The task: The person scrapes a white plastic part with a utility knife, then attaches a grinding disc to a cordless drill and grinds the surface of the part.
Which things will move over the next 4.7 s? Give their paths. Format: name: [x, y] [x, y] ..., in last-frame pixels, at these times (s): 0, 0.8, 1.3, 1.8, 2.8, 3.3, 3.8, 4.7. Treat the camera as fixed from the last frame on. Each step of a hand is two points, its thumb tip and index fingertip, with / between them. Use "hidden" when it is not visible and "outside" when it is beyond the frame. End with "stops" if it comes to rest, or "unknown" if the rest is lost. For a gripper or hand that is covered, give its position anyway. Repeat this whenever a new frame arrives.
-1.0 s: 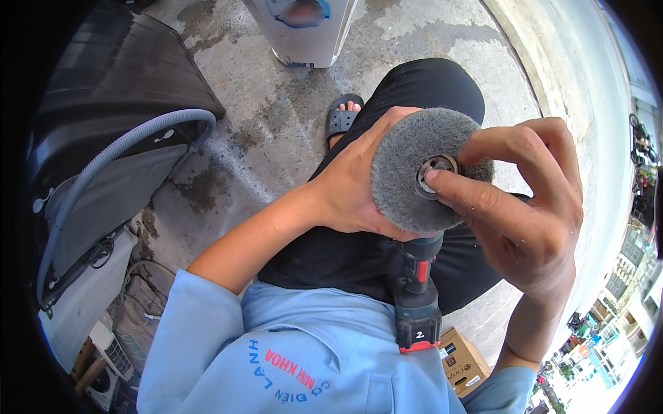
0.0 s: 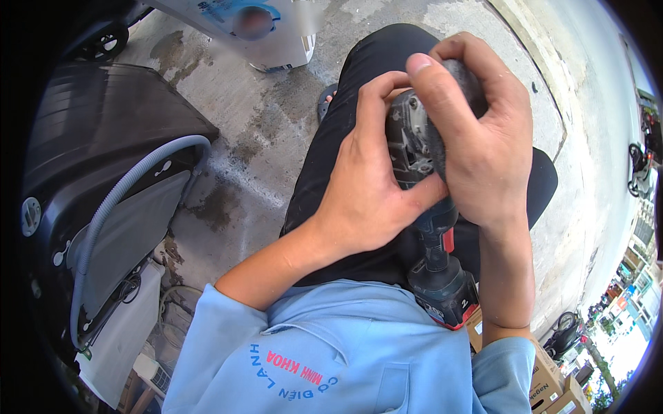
cordless angle grinder: [433, 223] [473, 255] [480, 217] [462, 212] [479, 222] [555, 277] [539, 294] [513, 274]
gray abrasive disc: [456, 103] [597, 190] [570, 163] [547, 144] [469, 103] [628, 278] [603, 266] [554, 271]
white plastic air conditioner cover: [254, 23] [254, 23] [254, 23] [254, 23] [254, 23] [254, 23] outside outside
left hand: [445, 176]/[411, 79] [536, 206]/[553, 130] [512, 190]/[512, 115] [511, 177]/[515, 103] [503, 207]/[496, 38] [520, 73]/[563, 28] unknown
right hand: [415, 69]/[431, 75] [569, 198]/[588, 210] [585, 113]/[562, 127] [509, 156]/[540, 121] [503, 204]/[476, 159] [567, 299]/[552, 251] [558, 288]/[542, 284] [518, 265]/[511, 269]

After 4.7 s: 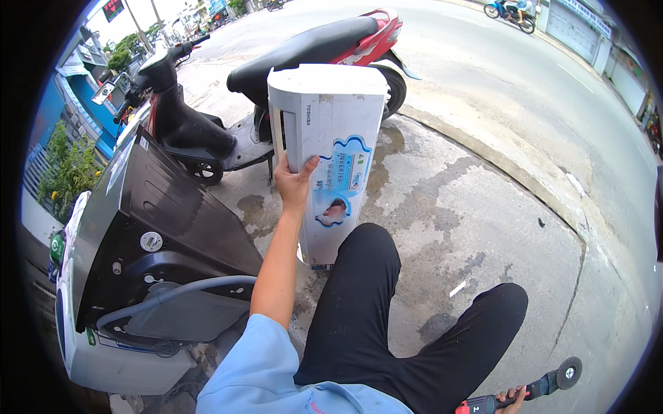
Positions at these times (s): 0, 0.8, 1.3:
cordless angle grinder: [523, 393] [500, 413] [481, 407]
gray abrasive disc: [569, 373] [510, 372] [471, 375]
white plastic air conditioner cover: [329, 160] [458, 262] [393, 260]
left hand: [316, 154]/[307, 150] [506, 237]/[456, 214] [473, 208]/[438, 199]
right hand: [527, 384]/[522, 390] [490, 408]/[497, 411] [471, 407]/[483, 407]

